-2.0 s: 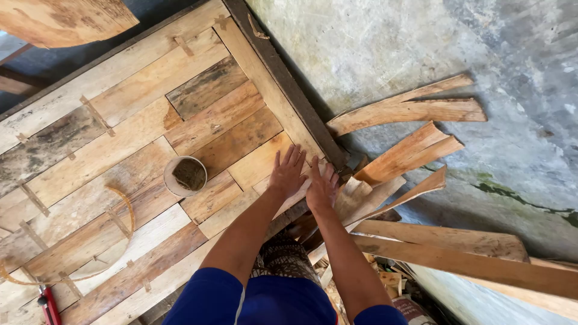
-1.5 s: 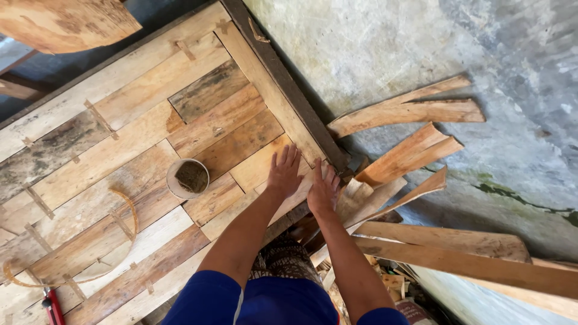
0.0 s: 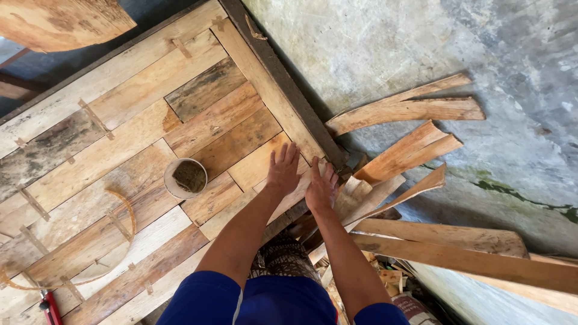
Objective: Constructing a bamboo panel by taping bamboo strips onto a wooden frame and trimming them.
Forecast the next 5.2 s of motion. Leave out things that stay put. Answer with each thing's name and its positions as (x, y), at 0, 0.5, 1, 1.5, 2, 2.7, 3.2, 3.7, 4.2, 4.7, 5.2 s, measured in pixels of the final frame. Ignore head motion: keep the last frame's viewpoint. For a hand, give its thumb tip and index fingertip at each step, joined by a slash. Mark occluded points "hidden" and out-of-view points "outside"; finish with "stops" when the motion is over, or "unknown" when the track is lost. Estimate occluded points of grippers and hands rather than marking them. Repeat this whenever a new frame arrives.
red utility knife: (50, 308) (50, 308) (50, 308) (50, 308) (50, 308) (50, 308) (50, 308) (50, 308) (50, 308) (60, 302) (121, 250)
plastic cup with sponge: (186, 178) (186, 178) (186, 178) (186, 178) (186, 178) (186, 178) (187, 183) (175, 194) (137, 223) (146, 209) (146, 209)
long curled brown tape strip: (130, 239) (130, 239) (130, 239) (130, 239) (130, 239) (130, 239) (144, 237) (139, 230) (143, 241) (136, 239) (125, 225)
left hand: (301, 177)/(297, 148) (301, 177)/(297, 148) (301, 178)/(297, 148) (296, 180)/(291, 156) (247, 199)/(246, 187) (124, 236)/(121, 234) (106, 250)/(93, 244) (105, 240)/(101, 239) (68, 272)/(69, 272) (39, 307)/(19, 304) (82, 255)/(66, 247)
right hand: (312, 184)/(315, 157) (314, 186)/(320, 158) (312, 189)/(318, 159) (310, 181)/(320, 158) (255, 191)/(257, 189) (207, 198)/(213, 182) (196, 194)/(199, 187) (181, 204)/(187, 195) (116, 228)/(116, 223) (79, 279)/(80, 273) (84, 269)/(93, 257)

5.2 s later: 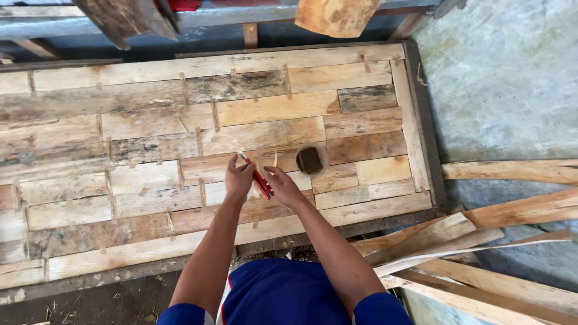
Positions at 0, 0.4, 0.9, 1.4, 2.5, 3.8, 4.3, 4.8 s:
red utility knife: (259, 180) (306, 143) (356, 124) (355, 121) (382, 110) (376, 120) stops
long curled brown tape strip: (259, 165) (255, 145) (272, 152) stops
left hand: (253, 165)/(237, 155) (308, 136)/(283, 122) (340, 123)/(336, 108) (341, 116)/(335, 99) (343, 115)/(338, 101) (363, 118)/(359, 103) (364, 118)/(360, 103) (359, 120)/(358, 105)
right hand: (265, 173)/(264, 169) (311, 151)/(306, 143) (361, 127)/(362, 115) (361, 124)/(364, 110) (383, 115)/(390, 103) (394, 100)/(399, 100) stops

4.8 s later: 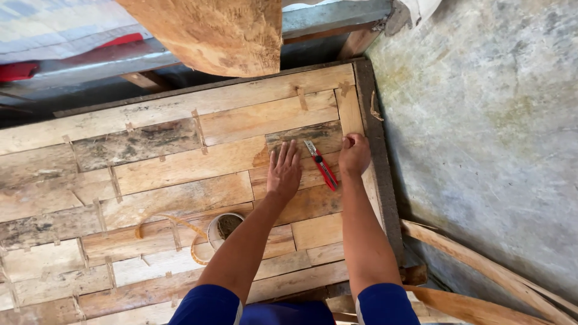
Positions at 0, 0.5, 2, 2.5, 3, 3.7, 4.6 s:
red utility knife: (322, 165) (321, 165) (323, 164) (347, 160) (352, 161) (354, 156) (356, 130)
left hand: (300, 167)/(299, 147) (271, 155)/(285, 143) (277, 164)/(269, 141) (277, 165)/(269, 140) (278, 164)/(270, 139) (276, 162)/(280, 134) (281, 161)/(283, 133)
right hand: (344, 137)/(348, 137) (321, 174)/(327, 163) (322, 168)/(324, 161) (344, 169)/(348, 158) (349, 167)/(353, 158) (352, 160)/(360, 147) (347, 138)/(356, 134)

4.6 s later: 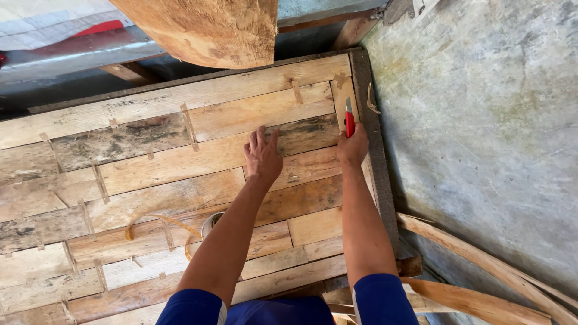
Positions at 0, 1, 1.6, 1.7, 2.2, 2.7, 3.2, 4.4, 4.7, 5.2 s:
red utility knife: (350, 123) (348, 115) (336, 105) (323, 102) (303, 101) (302, 121) (296, 152) (300, 163) stops
right hand: (341, 131)/(349, 127) (338, 126)/(352, 122) (330, 109)/(337, 109) (321, 107)/(325, 94) (309, 111)/(312, 85) (303, 128)/(309, 109) (292, 152)/(300, 147) (299, 110)/(307, 85) (299, 109)/(307, 86) (296, 104)/(299, 98)

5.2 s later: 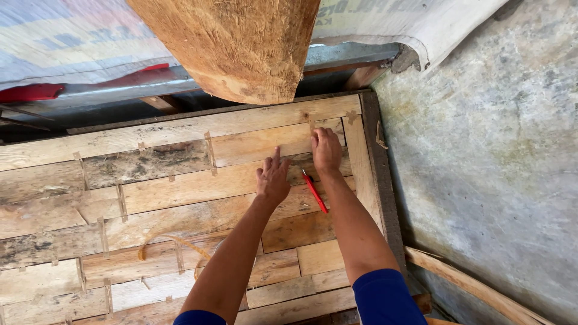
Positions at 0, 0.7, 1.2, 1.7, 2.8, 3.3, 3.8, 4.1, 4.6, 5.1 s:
short piece of brown tape: (312, 126) (308, 171) (298, 205) (277, 231) (241, 252) (243, 247) (243, 243) (242, 242) (240, 241) (235, 250)
left hand: (281, 183)/(289, 161) (293, 180)/(291, 172) (295, 202)/(295, 202) (271, 239)/(272, 231) (238, 259)/(231, 253) (236, 258)/(231, 254) (236, 256)/(229, 250) (235, 254)/(229, 248) (234, 255)/(229, 250) (231, 263)/(230, 260)
right hand: (312, 137)/(315, 132) (310, 169)/(311, 166) (300, 212)/(300, 204) (280, 232)/(281, 228) (244, 255)/(247, 253) (240, 252)/(252, 241) (240, 247)/(253, 237) (237, 246)/(251, 235) (238, 241)/(252, 232) (237, 239)/(252, 233)

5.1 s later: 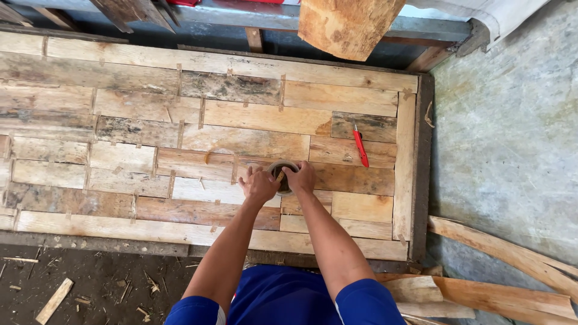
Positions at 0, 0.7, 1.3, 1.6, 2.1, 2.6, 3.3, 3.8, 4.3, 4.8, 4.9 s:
short piece of brown tape: (280, 177) (325, 151) (395, 120) (403, 117) (404, 108) (407, 100) (403, 95) stops
left hand: (276, 183)/(274, 182) (325, 156)/(321, 156) (384, 123)/(380, 112) (381, 106)/(393, 87) (379, 104)/(396, 87) (379, 105)/(395, 88) (384, 104)/(402, 85) (386, 106)/(402, 85) (383, 105)/(400, 85) stops
right hand: (283, 167)/(297, 167) (331, 145)/(329, 145) (398, 120)/(395, 121) (407, 113)/(406, 115) (405, 105)/(405, 106) (404, 100)/(412, 99) (399, 99)/(410, 96) stops

